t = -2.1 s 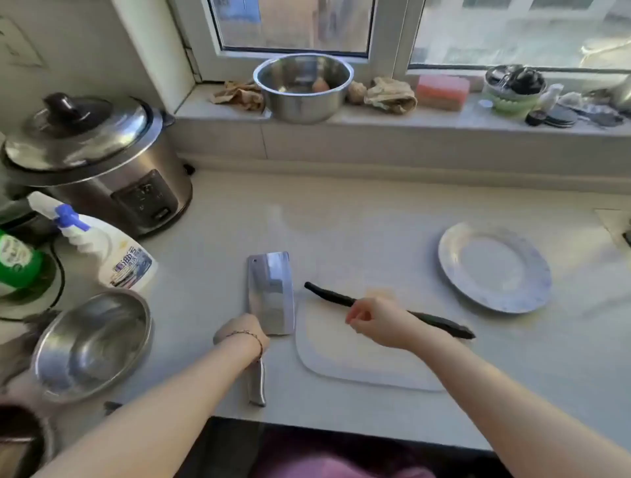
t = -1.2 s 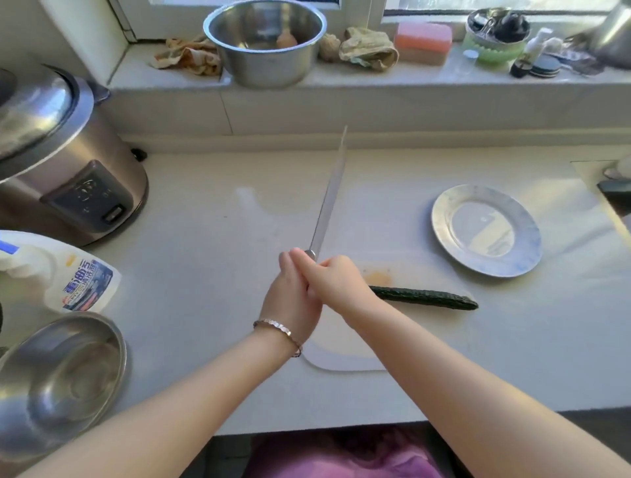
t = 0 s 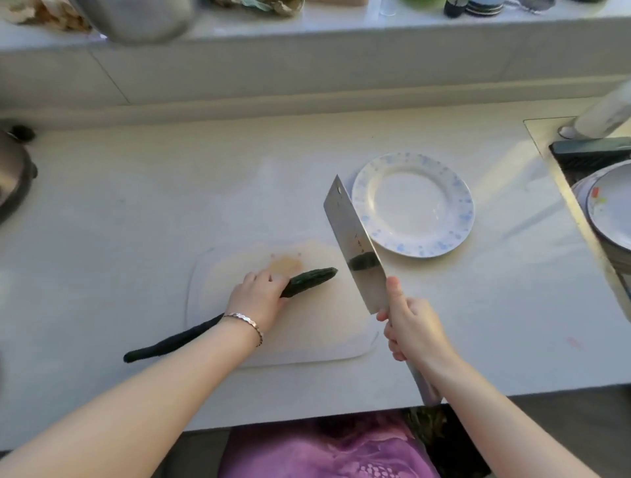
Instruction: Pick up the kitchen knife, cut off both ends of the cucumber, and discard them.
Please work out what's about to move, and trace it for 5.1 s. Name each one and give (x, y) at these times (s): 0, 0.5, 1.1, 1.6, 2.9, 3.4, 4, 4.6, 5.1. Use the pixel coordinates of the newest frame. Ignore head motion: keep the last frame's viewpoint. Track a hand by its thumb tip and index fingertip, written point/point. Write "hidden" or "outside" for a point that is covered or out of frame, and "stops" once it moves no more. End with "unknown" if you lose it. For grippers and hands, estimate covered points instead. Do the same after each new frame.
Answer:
steel cleaver: (365, 269) (341, 276) (337, 275) (344, 270) (322, 289) (342, 265) (419, 234) outside outside
long dark green cucumber: (235, 313) (237, 315) (241, 303) (258, 314) (258, 323) (240, 321) (243, 316) (245, 312) (245, 312)
cucumber end pieces: hidden hidden hidden (304, 298) (304, 298) (304, 298) (354, 299) hidden hidden
left hand: (285, 288)/(285, 272) (283, 290)/(286, 273) (278, 276)/(271, 261) (226, 285)/(196, 303) (277, 304)/(289, 292) (277, 301)/(287, 289) (333, 295)/(335, 288) (507, 429)/(509, 417) (554, 438)/(546, 431)
right hand: (390, 272)/(379, 317) (361, 284)/(357, 332) (354, 285)/(346, 327) (367, 277)/(363, 319) (336, 299)/(333, 342) (360, 285)/(351, 328) (433, 257)/(434, 302) outside outside

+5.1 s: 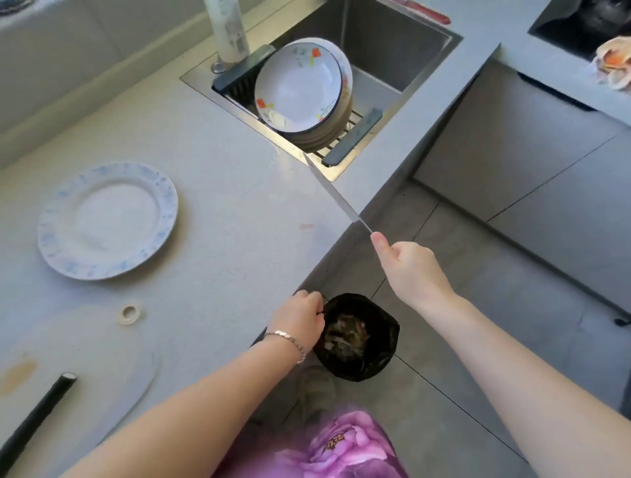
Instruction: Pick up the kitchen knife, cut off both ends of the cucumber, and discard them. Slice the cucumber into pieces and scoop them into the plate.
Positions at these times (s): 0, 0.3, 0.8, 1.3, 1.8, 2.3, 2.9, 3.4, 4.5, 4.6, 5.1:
steel cleaver: (348, 207) (206, 226) (12, 352) outside outside (1, 371) outside (1, 362) outside outside outside
long dark green cucumber: (12, 449) (12, 449) (7, 475) (16, 459) (24, 464) (17, 468) stops
left hand: (320, 305)/(319, 303) (191, 301)/(187, 291) (18, 445)/(2, 420) (36, 447)/(44, 405) (67, 424)/(56, 396) (64, 424)/(53, 393) (65, 425)/(53, 397) (22, 399)/(33, 381) (40, 429)/(46, 404) (43, 435)/(44, 409) (43, 430)/(45, 402)
right hand: (375, 231)/(399, 270) (233, 235)/(270, 275) (24, 348)/(74, 375) (12, 371)/(52, 409) (9, 374)/(63, 393) (15, 369)/(65, 388) (6, 371)/(58, 388) (18, 355)/(61, 382) outside/(52, 393) outside/(50, 395) (9, 377)/(58, 396)

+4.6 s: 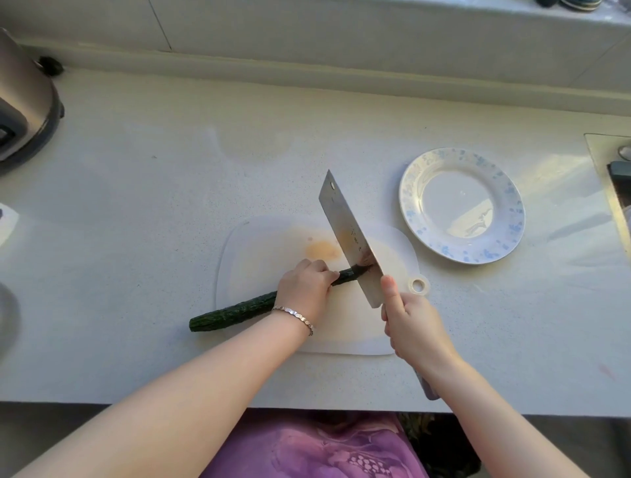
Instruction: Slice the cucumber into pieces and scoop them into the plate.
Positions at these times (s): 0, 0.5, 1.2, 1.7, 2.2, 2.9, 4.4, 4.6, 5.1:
left hand: (316, 308)/(331, 294) (316, 304)/(334, 290) (321, 323)/(340, 306) (325, 277)/(342, 266) (320, 308)/(334, 295) (322, 275)/(328, 265) (308, 318)/(327, 297) (306, 308)/(325, 298) (313, 312)/(329, 296)
right hand: (382, 274)/(385, 315) (374, 275)/(381, 317) (388, 280)/(391, 321) (384, 276)/(384, 321) (375, 281)/(382, 322) (373, 277)/(378, 317) (393, 275)/(398, 319) (385, 281)/(388, 322) (385, 278)/(384, 321)

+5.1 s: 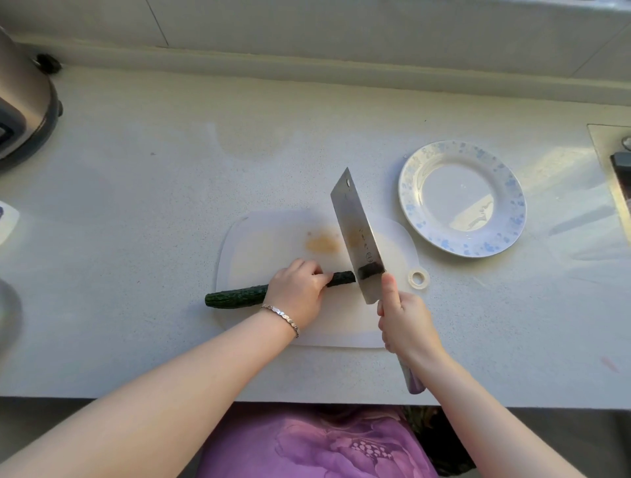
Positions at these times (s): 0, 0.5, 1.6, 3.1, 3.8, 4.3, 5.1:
steel cleaver: (366, 259) (354, 261) (358, 260) (375, 258) (354, 260) (349, 260) (356, 260)
left hand: (313, 307)/(328, 290) (311, 313)/(329, 295) (321, 271)/(325, 265) (314, 273)/(328, 256) (305, 312)/(326, 294) (308, 308)/(327, 291) (310, 314)/(325, 299)
right hand: (384, 271)/(383, 315) (371, 273)/(371, 314) (378, 274)/(382, 320) (395, 273)/(395, 319) (371, 272)/(378, 314) (365, 273)/(372, 315) (374, 277)/(375, 321)

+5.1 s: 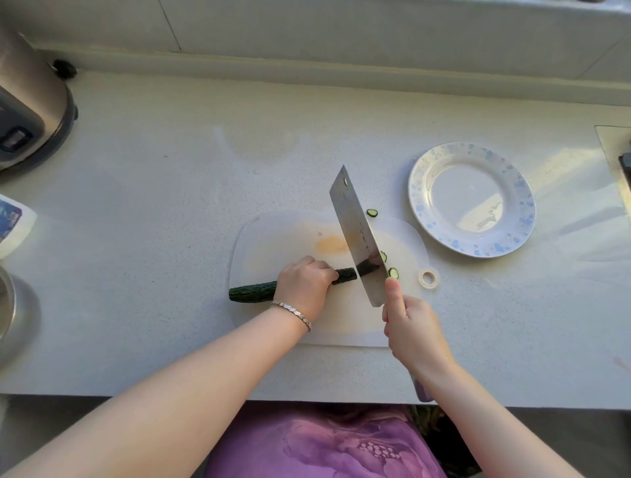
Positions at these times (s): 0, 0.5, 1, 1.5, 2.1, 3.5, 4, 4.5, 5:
steel cleaver: (369, 260) (363, 264) (369, 260) (359, 262) (351, 265) (364, 261) (356, 261) (414, 227) (489, 211)
long dark green cucumber: (292, 286) (292, 287) (292, 287) (290, 287) (289, 286) (298, 285) (296, 285) (270, 293) (270, 293)
bunch of cucumber slices: (388, 266) (388, 266) (388, 266) (388, 266) (388, 266) (388, 266) (388, 266) (451, 226) (513, 205)
left hand: (322, 313)/(337, 298) (319, 316)/(334, 301) (322, 310)/(324, 296) (321, 305)/(325, 294) (316, 310)/(328, 296) (311, 320)/(329, 303) (319, 291)/(332, 280) (422, 239)/(428, 200) (488, 232)/(490, 172)
right hand: (388, 277)/(389, 320) (379, 277)/(382, 317) (389, 276)/(392, 321) (376, 274)/(378, 316) (368, 275)/(375, 317) (381, 273)/(384, 317) (372, 280)/(376, 322) (425, 263)/(471, 281) (503, 242)/(545, 251)

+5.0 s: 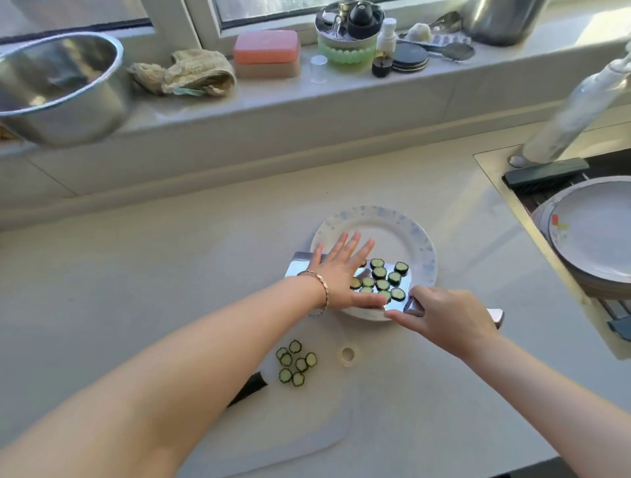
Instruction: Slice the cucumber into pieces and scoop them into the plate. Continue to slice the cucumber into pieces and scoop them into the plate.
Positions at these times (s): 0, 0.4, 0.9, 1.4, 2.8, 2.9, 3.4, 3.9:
steel cleaver: (370, 283) (385, 306) (379, 299) (375, 314) (264, 366) (261, 369) (254, 368) (264, 360)
long dark green cucumber: (235, 396) (235, 396) (235, 396) (235, 396) (245, 381) stops
bunch of cucumber slices: (380, 279) (401, 279) (398, 264) (403, 269) (344, 285) stops
left hand: (383, 298)/(372, 237) (399, 274)/(391, 223) (380, 258)/(370, 214) (404, 275)/(400, 227) (237, 431)/(240, 408) (238, 430)/(241, 408) (233, 430)/(240, 408) (239, 435)/(245, 409)
right hand: (389, 312)/(430, 311) (402, 316)/(442, 308) (401, 307)/(439, 314) (400, 317)/(438, 321) (282, 369)/(295, 421) (278, 372)/(295, 422) (267, 379)/(287, 419) (283, 372)/(293, 423)

